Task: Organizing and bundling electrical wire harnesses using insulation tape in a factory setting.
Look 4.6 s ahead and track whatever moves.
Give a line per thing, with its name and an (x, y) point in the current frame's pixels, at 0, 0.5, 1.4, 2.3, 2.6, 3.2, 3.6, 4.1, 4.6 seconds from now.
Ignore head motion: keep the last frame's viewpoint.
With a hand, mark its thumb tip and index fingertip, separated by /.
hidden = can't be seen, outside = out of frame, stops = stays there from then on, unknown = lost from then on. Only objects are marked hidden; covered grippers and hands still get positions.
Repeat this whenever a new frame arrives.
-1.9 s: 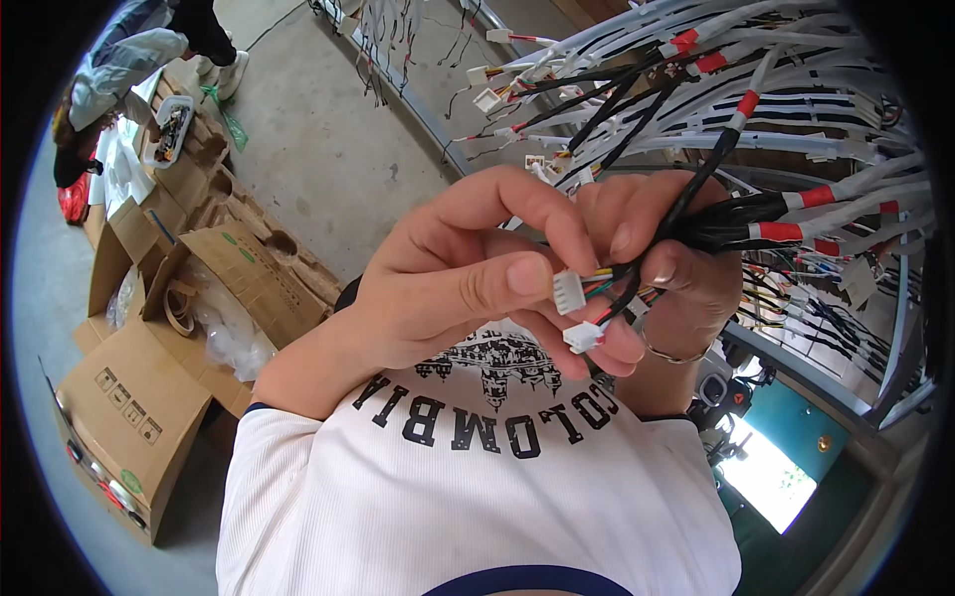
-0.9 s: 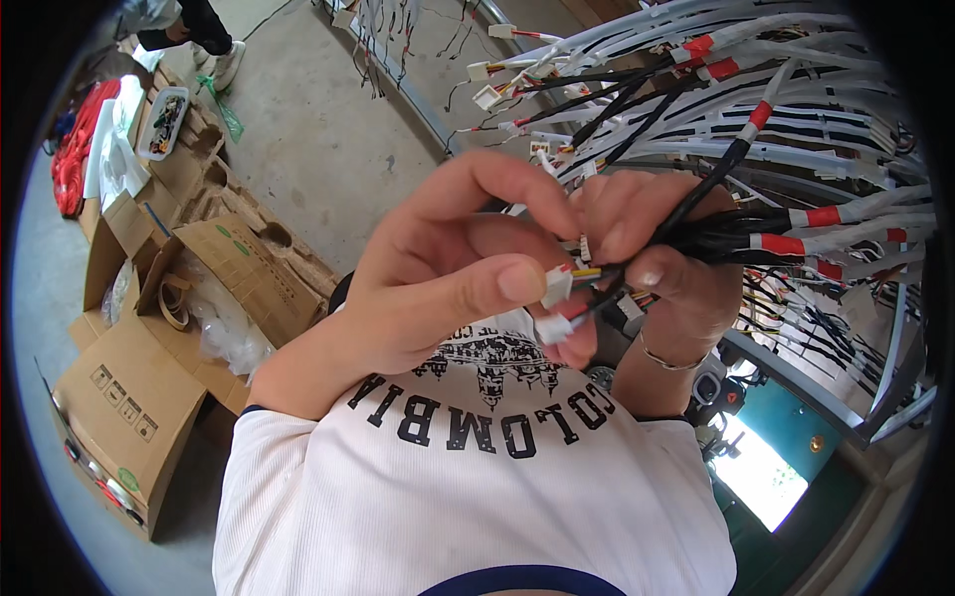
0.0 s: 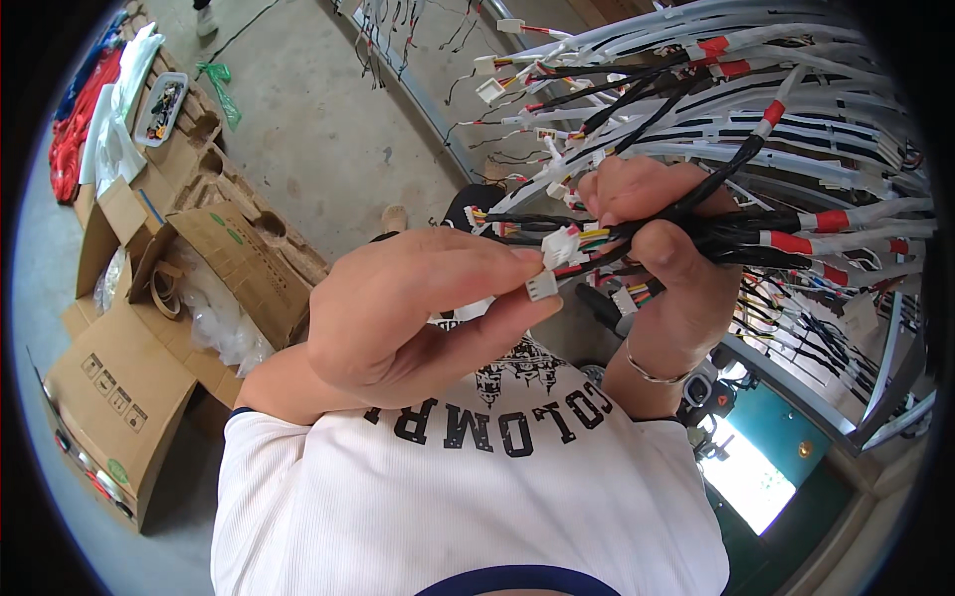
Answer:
bunch of black and white wire harness ends with red bands: (742, 235) (760, 251) (793, 234) stops
white-sleeved wire harness with black connector leads: (683, 57) (683, 57) (705, 82) (757, 118) (757, 139) (752, 139) (751, 126) (740, 107) (736, 89)
white-sleeved wire harness with wide red band: (707, 76) (707, 76) (744, 135) (716, 174) (726, 239) (731, 239) (728, 230) (713, 205) (694, 169)
thin wire harness with two black leads: hidden hidden hidden (772, 160) (803, 177) (805, 170) (813, 173) (807, 186) (783, 158)
left hand: (520, 308)/(519, 268) (539, 141)/(521, 65) (659, 146)/(672, 146) (631, 290)/(668, 85) (593, 365)/(620, 301) (592, 347)/(613, 287) (589, 345)/(601, 295) (584, 326)/(625, 269) (576, 285)/(605, 220)
right hand: (650, 245)/(623, 195) (712, 232)/(678, 285) (676, 308)/(725, 286) (697, 268)/(651, 261) (681, 260)/(675, 243) (684, 262)/(673, 252) (676, 283)/(664, 257) (671, 280)/(660, 254) (734, 243)/(633, 229)

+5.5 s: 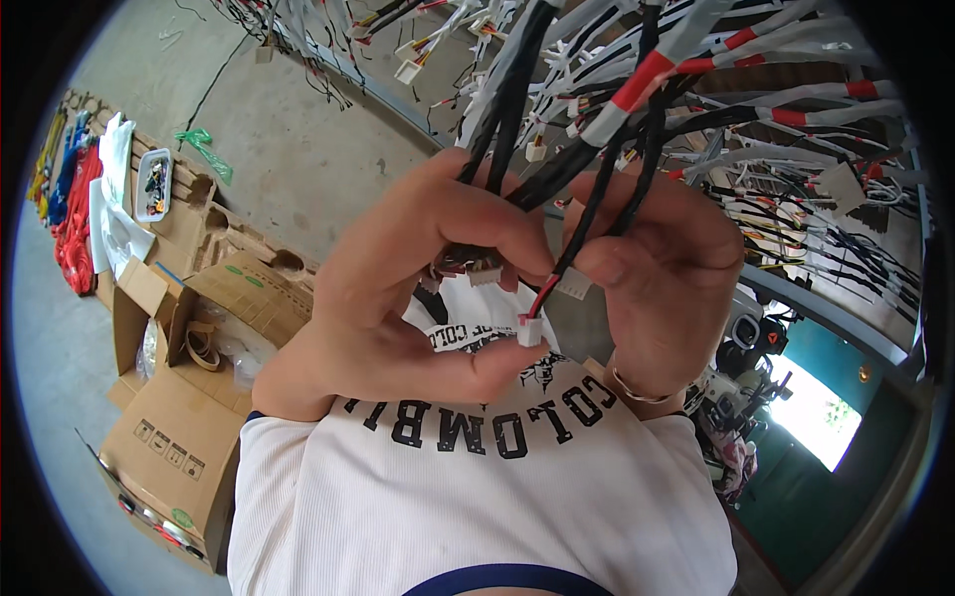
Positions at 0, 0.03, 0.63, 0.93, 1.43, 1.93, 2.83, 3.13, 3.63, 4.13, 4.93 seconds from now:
white-sleeved wire harness with black connector leads: (534, 22) (535, 27) outside (524, 23) outside outside outside outside (564, 27) outside outside
white-sleeved wire harness with wide red band: (589, 145) (589, 145) (542, 104) (563, 143) (609, 116) (680, 145) (729, 215) (729, 217) (772, 301) (742, 253) (750, 262)
thin wire harness with two black leads: (649, 45) (649, 49) (638, 36) (563, 14) stops
left hand: (523, 363)/(508, 252) (525, 374)/(507, 253) (463, 296)/(429, 162) (402, 204)/(441, 132) (334, 182)/(371, 54) (400, 339)/(407, 242) (459, 293)/(446, 242) (465, 295)/(447, 219) (500, 296)/(499, 237) (461, 255)/(465, 174) (469, 255)/(468, 180)
right hand: (590, 278)/(600, 177) (589, 282)/(603, 178) (593, 207)/(614, 142) (546, 209)/(579, 171) (475, 215)/(469, 188) (551, 214)/(540, 171) (511, 264)/(508, 222) (513, 247)/(512, 206) (544, 372)/(515, 230) (513, 274)/(549, 189) (531, 247)/(572, 156)

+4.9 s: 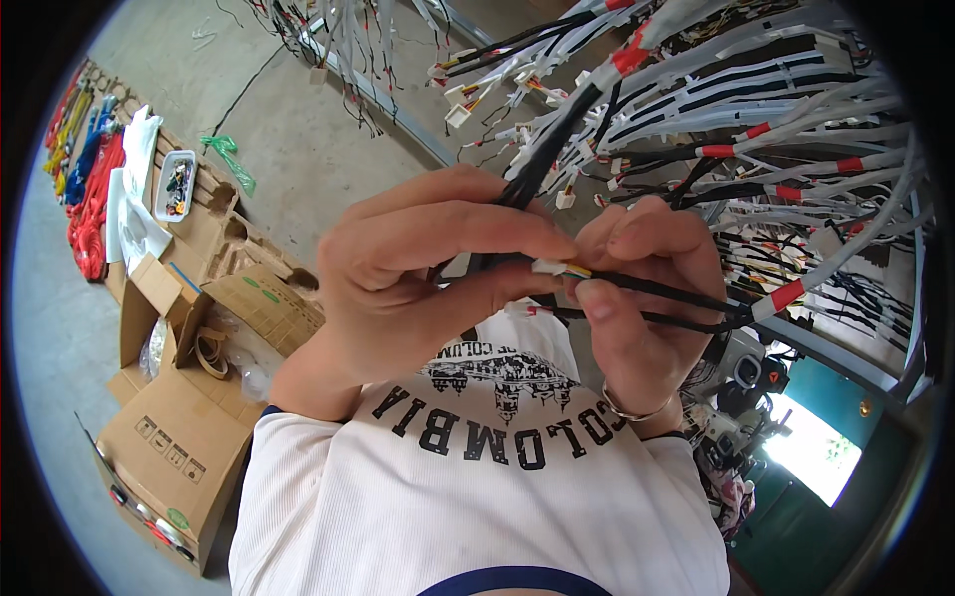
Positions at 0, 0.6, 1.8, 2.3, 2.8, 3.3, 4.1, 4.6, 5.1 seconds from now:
white-sleeved wire harness with black connector leads: (594, 89) (587, 71) (497, 122) (488, 92) (494, 104) (435, 131) (523, 72) (576, 108) (608, 88)
left hand: (535, 300)/(544, 240) (397, 302)/(402, 213) (408, 377)/(379, 340) (388, 356)/(342, 286) (403, 346)/(346, 300) (393, 345)/(339, 300) (407, 334)/(346, 276) (358, 211)/(389, 143) (539, 89)/(585, 55)
right hand: (588, 298)/(627, 230) (528, 302)/(524, 174) (419, 318)/(402, 299) (400, 290)/(385, 221) (429, 303)/(418, 246) (425, 317)/(414, 254) (393, 292)/(391, 235) (532, 128)/(479, 117) (536, 156)/(490, 118)

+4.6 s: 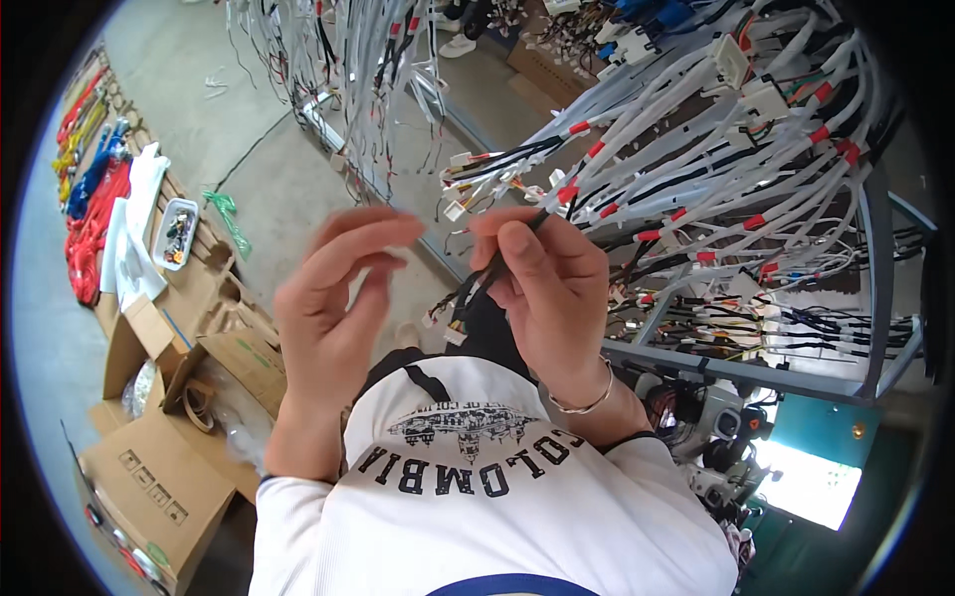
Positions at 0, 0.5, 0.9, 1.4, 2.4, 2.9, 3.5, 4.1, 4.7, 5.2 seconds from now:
white-sleeved wire harness with black connector leads: (545, 213) (574, 197) (564, 200) (557, 221) (589, 282) (558, 251) (576, 243) (585, 232) hidden hidden
left hand: (389, 281)/(419, 233) (521, 204)/(550, 183) (526, 192)/(536, 181) (550, 182)/(542, 186) (522, 200)/(522, 197) (352, 163)/(383, 126) (519, 222)/(557, 200) (526, 250)/(529, 223) (241, 190)/(250, 190) (103, 419)/(86, 416)
right hand: (516, 229)/(481, 219) (518, 247)/(489, 221) (521, 257)/(492, 253) (523, 250)/(488, 258) (531, 309)/(419, 300) (528, 268)/(438, 268) (515, 265)/(492, 302) (521, 248)/(491, 226) (471, 233)/(458, 188) (504, 203)/(514, 163)

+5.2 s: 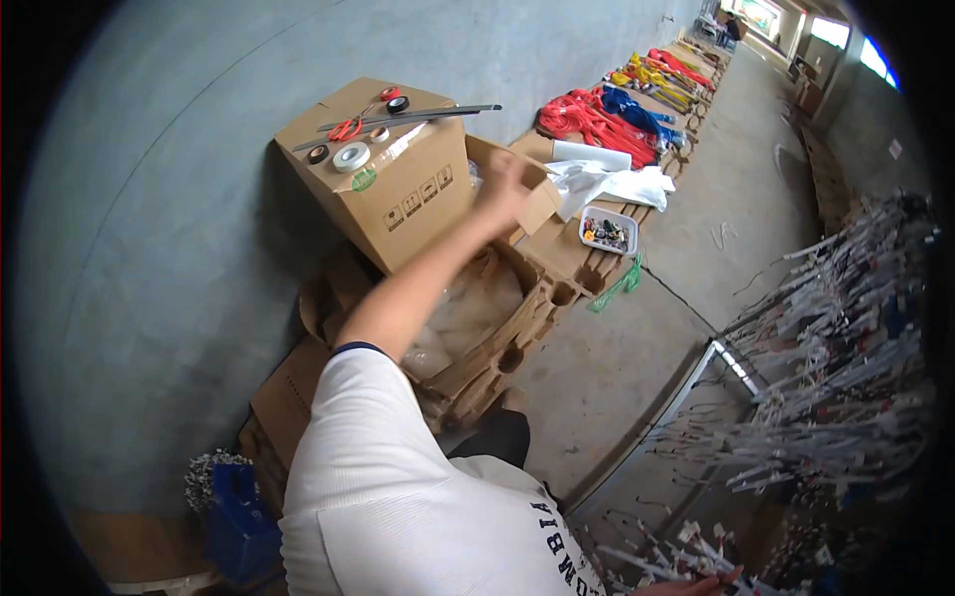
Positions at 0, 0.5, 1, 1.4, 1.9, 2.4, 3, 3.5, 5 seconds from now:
roll of red insulation tape: (391, 94) (384, 102) (590, 75) (739, 517) (716, 564) (719, 556) (760, 540) (735, 550) (742, 560)
left hand: (518, 187)/(521, 163) (378, 102)/(371, 105) (563, 113)/(574, 106) (676, 515)/(737, 496) (681, 559)/(721, 544) (693, 543)/(718, 544) (703, 542)/(736, 527) (701, 562)/(747, 529) (736, 532)/(736, 533)
right hand: (717, 570)/(736, 566) (733, 586)/outside (743, 538)/(755, 536) (728, 553)/(748, 537) (719, 571)/(742, 548) (719, 566)/(744, 544) (707, 561)/(745, 547) (676, 547)/(739, 541) (677, 558)/(727, 543)

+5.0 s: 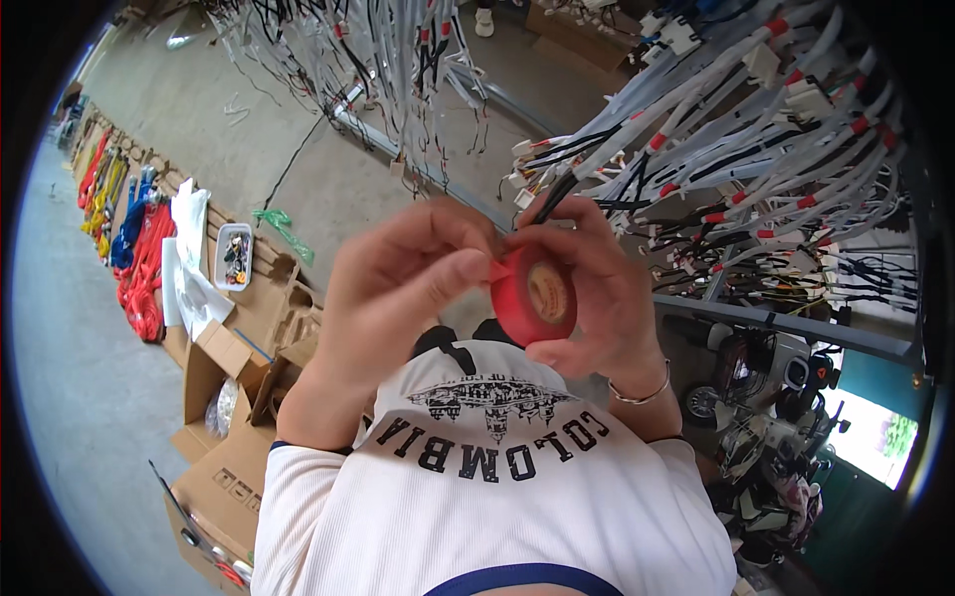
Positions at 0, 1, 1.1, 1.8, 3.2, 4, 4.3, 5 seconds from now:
white-sleeved wire harness with black connector leads: (573, 177) (543, 143) (542, 145) (545, 150) (589, 194) (590, 173) (600, 187) (593, 185)
roll of red insulation tape: (533, 295) (578, 133) (577, 134) (589, 155) (627, 219) (618, 182) (628, 223) (640, 241)
left hand: (481, 264)/(488, 251) (515, 142)/(521, 82) (516, 143)/(525, 83) (527, 153)/(563, 97) (561, 196)/(576, 162) (579, 181)/(591, 214) (579, 200)/(593, 181) (572, 200)/(583, 172)
right hand: (522, 350)/(516, 237) (589, 156)/(564, 88) (594, 157)/(565, 87) (612, 182)/(571, 97) (683, 257)/(606, 167) (591, 208)/(559, 139) (601, 221)/(606, 167) (609, 272)/(633, 182)

